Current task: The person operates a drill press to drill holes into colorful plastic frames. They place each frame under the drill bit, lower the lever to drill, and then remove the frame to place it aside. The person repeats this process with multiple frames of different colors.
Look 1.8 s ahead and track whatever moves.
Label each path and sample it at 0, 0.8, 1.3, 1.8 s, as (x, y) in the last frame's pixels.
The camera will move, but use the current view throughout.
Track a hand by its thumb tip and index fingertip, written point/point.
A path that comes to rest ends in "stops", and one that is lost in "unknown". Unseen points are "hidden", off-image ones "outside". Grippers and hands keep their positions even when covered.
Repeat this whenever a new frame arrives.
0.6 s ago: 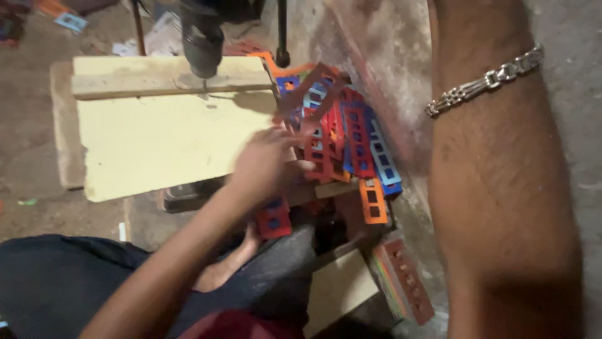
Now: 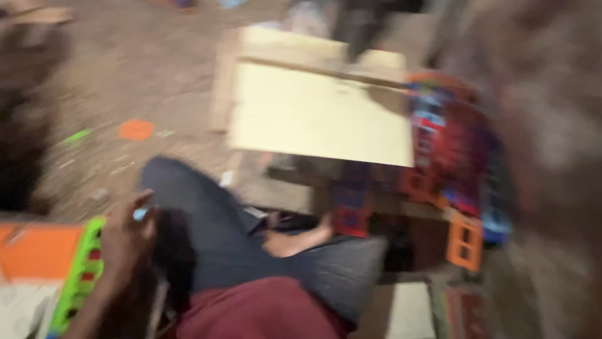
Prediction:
green plastic frame: (79, 273) (80, 235) (273, 111) (288, 83)
left hand: (165, 206)/(156, 195) (114, 230)/(66, 226) (292, 139)/(294, 112) (317, 106)/(310, 97)

